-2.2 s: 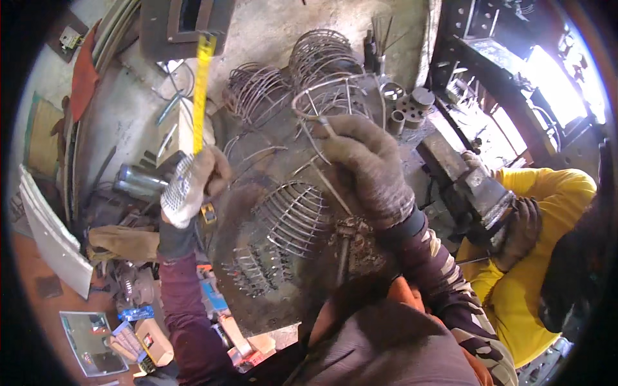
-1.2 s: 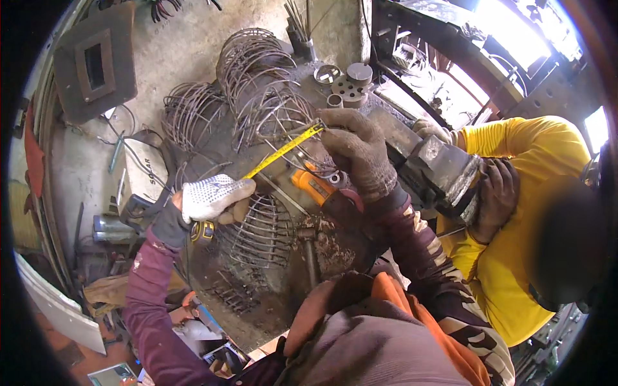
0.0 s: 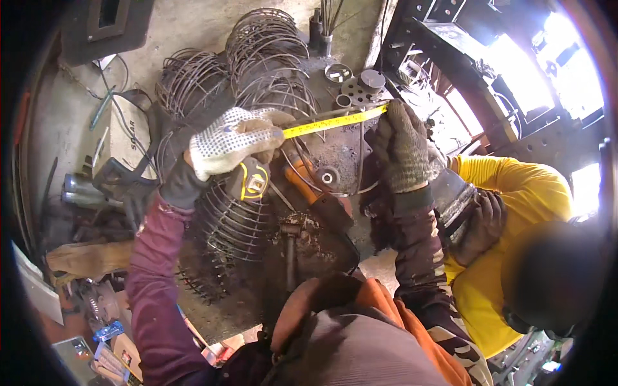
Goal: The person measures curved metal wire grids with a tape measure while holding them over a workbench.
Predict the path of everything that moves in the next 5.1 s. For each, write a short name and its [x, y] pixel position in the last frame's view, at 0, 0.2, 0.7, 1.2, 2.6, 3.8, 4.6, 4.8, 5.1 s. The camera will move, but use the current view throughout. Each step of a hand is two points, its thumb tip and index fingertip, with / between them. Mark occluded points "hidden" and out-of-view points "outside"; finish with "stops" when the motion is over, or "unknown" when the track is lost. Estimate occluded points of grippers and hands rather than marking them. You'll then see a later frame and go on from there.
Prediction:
yellow and black tape measure: [251, 181] [272, 179] [288, 175] [291, 174] [309, 179] [297, 208] stops
curved wire grid frame: [330, 150] [333, 155] [350, 155] [350, 154] [360, 153] [362, 160] stops
left hand: [283, 137]/[292, 122] [297, 138]/[298, 123] [312, 134]/[309, 128] [313, 136]/[312, 126] [311, 147]/[316, 139] [319, 171]/[310, 178] [317, 167]/[313, 182] stops
right hand: [393, 106]/[385, 109] [398, 112]/[393, 116] [400, 110]/[396, 108] [399, 111]/[394, 110] [393, 111]/[391, 108] [391, 96]/[385, 100] [389, 89]/[383, 97] [393, 90]/[387, 101] [399, 95]/[391, 103]

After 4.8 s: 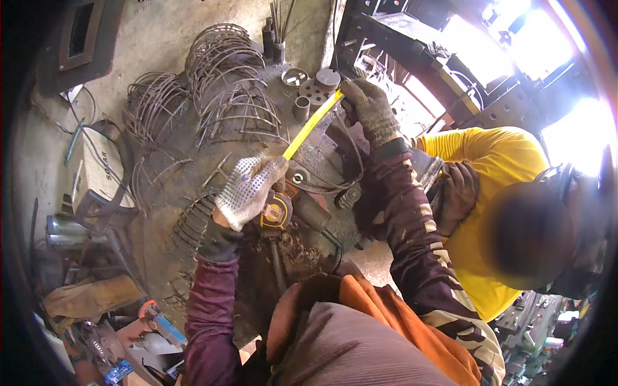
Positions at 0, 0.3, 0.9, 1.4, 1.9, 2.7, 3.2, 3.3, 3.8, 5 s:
left hand: [284, 166]/[282, 183] [285, 165]/[283, 185] [292, 171]/[285, 182] [293, 175]/[290, 181] [293, 172]/[289, 173] [292, 171]/[291, 171] [289, 169]/[289, 167] stops
right hand: [346, 83]/[342, 95] [352, 86]/[345, 96] [350, 88]/[345, 96] [353, 90]/[344, 95] [352, 92]/[345, 91] [350, 100]/[343, 93] [352, 88]/[342, 95] stops

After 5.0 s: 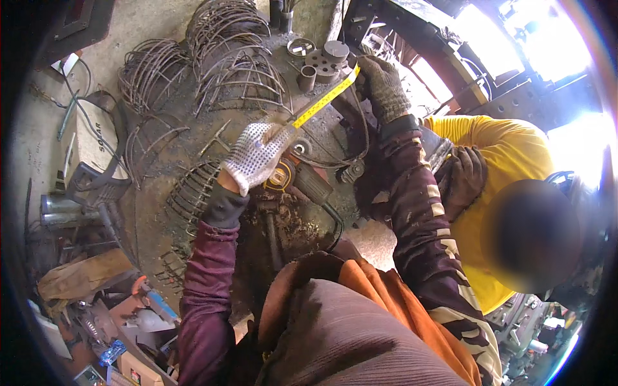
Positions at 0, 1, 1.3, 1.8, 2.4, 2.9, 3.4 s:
yellow and black tape measure: [279, 176] [271, 166] [274, 165] [211, 275] [204, 302] [179, 262] [209, 240]
curved wire grid frame: [332, 126] [323, 122] [322, 121] [315, 78] [209, 84] [236, 83] [236, 83]
left hand: [291, 140]/[293, 133] [280, 131]/[279, 127] [274, 136]/[280, 128] [178, 246]/[202, 252] [175, 283]/[192, 272] [144, 260]/[152, 245] [185, 251]/[192, 225]
right hand: [362, 60]/[354, 66] [358, 57]/[349, 61] [351, 55]/[342, 58] [358, 32]/[348, 42] [213, 2]/[212, 19] [223, 149]/[225, 125] [215, 262]/[204, 236]

